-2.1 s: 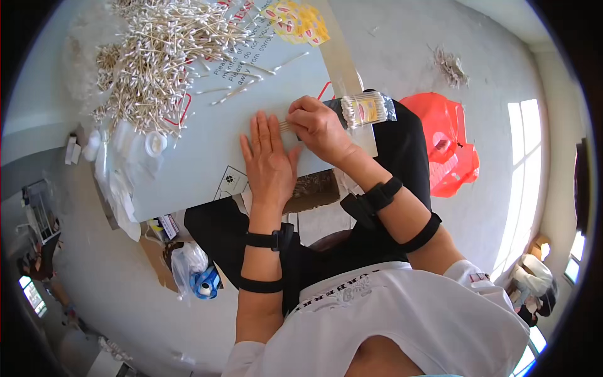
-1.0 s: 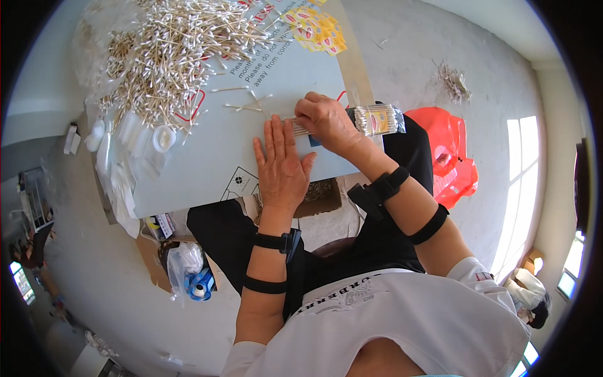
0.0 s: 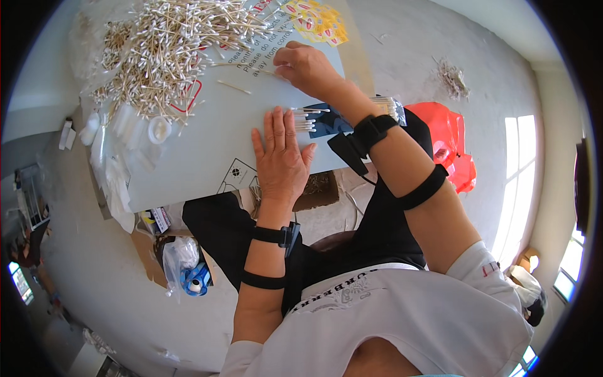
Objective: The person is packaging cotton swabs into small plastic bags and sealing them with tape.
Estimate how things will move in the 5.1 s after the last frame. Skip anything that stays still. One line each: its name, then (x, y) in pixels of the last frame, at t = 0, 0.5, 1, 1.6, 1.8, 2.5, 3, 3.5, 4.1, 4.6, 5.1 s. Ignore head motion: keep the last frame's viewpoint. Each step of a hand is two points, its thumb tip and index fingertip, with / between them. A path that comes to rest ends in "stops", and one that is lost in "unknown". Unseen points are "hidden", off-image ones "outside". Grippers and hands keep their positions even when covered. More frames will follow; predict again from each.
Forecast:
single cotton swab: (265, 72) (283, 81) (283, 81) (283, 81) (283, 81) (283, 81) (283, 81) (283, 81) (283, 81) (279, 78) (278, 76)
left hand: (309, 146)/(287, 112) (284, 125)/(264, 99) (295, 139)/(276, 104) (301, 140)/(277, 106) stops
right hand: (281, 68)/(279, 65) (313, 97)/(308, 87) (316, 125)/(314, 115) (310, 133)/(310, 126) (310, 132)/(310, 123) unknown

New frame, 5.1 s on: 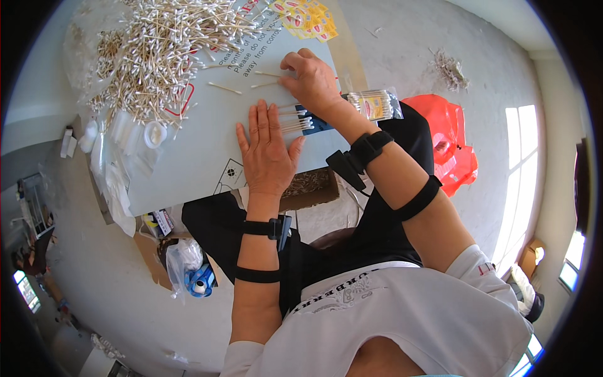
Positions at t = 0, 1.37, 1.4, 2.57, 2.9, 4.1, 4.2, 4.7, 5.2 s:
right hand: (282, 76)/(286, 73) (289, 87)/(286, 84) (292, 83)/(288, 80) (296, 96)/(303, 95) (275, 41)/(279, 34) (300, 97)/(295, 80) (295, 106)/(292, 82) (298, 135)/(287, 111) (305, 136)/(294, 112)

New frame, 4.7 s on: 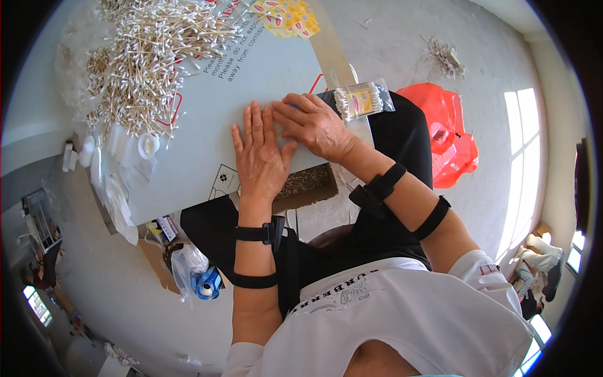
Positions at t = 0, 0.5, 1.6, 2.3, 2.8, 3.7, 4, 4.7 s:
clear swab bag with yellow label: (363, 100) (363, 100) (366, 99) (377, 91) (374, 92) (366, 98) stops
row of cotton swabs: (278, 125) (280, 124) (324, 107) hidden hidden hidden (329, 105) (329, 105)
left hand: (294, 140)/(265, 107) (295, 143)/(265, 110) (309, 97)/(291, 75) unknown
right hand: (288, 135)/(275, 112) (295, 136)/(282, 113) (370, 79)/(354, 73) (372, 82)/(352, 76) (374, 84)/(361, 69) (377, 81)/(353, 81) (383, 86)/(372, 89) (377, 84)/(376, 87)

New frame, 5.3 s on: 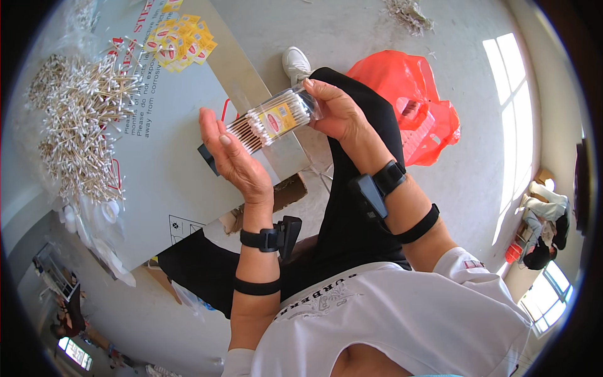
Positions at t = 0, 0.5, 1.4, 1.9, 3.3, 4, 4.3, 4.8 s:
left hand: (221, 139)/(205, 112) (235, 127)/(208, 110) unknown
right hand: (306, 78)/(302, 82) (301, 79)/(297, 89) (305, 79)/(301, 92) (306, 83)/(304, 90) (306, 84)/(304, 88) (301, 91)/(304, 92) (300, 87)/(300, 90) (300, 76)/(288, 92)

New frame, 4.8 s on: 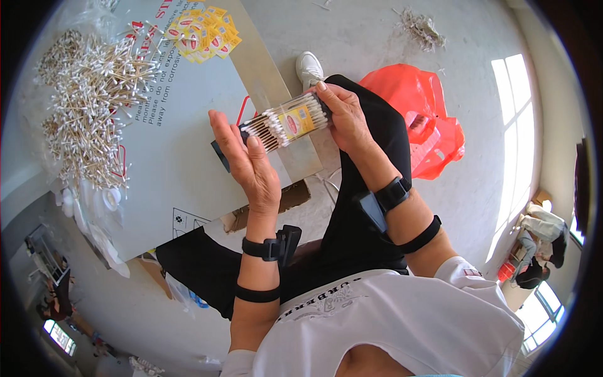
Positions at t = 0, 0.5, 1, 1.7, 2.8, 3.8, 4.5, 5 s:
row of cotton swabs: (261, 133) (263, 132) (276, 125) (278, 125) (277, 125) (277, 125) (283, 125) (284, 126)
left hand: (253, 136)/(216, 112) (240, 135)/(220, 107) (251, 127)/(238, 94) (254, 131)/(238, 94) (252, 133)/(241, 93) unknown
right hand: (320, 81)/(306, 96) (312, 83)/(300, 98) (308, 86)/(299, 102) (308, 110)/(312, 72) (293, 145)/(280, 111) stops

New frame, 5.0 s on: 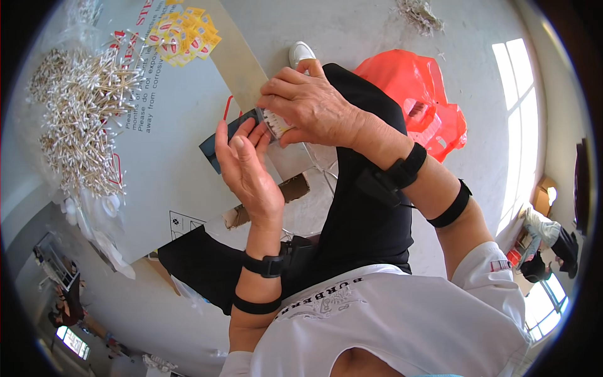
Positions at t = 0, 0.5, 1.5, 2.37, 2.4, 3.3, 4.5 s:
clear swab bag with yellow label: (278, 122) (278, 122) (285, 116) (283, 115) (290, 111) (329, 86) (243, 163)
row of cotton swabs: (271, 123) (273, 123) (276, 119) (272, 118) (275, 116) (320, 89) hidden
left hand: (230, 138)/(226, 119) (224, 126)/(229, 112) (241, 141)/(221, 106) unknown
right hand: (285, 141)/(264, 107) (286, 142)/(264, 109) (294, 134)/(273, 99) (285, 137)/(263, 105) (285, 129)/(273, 92) (327, 62)/(324, 66) (247, 173)/(232, 155)

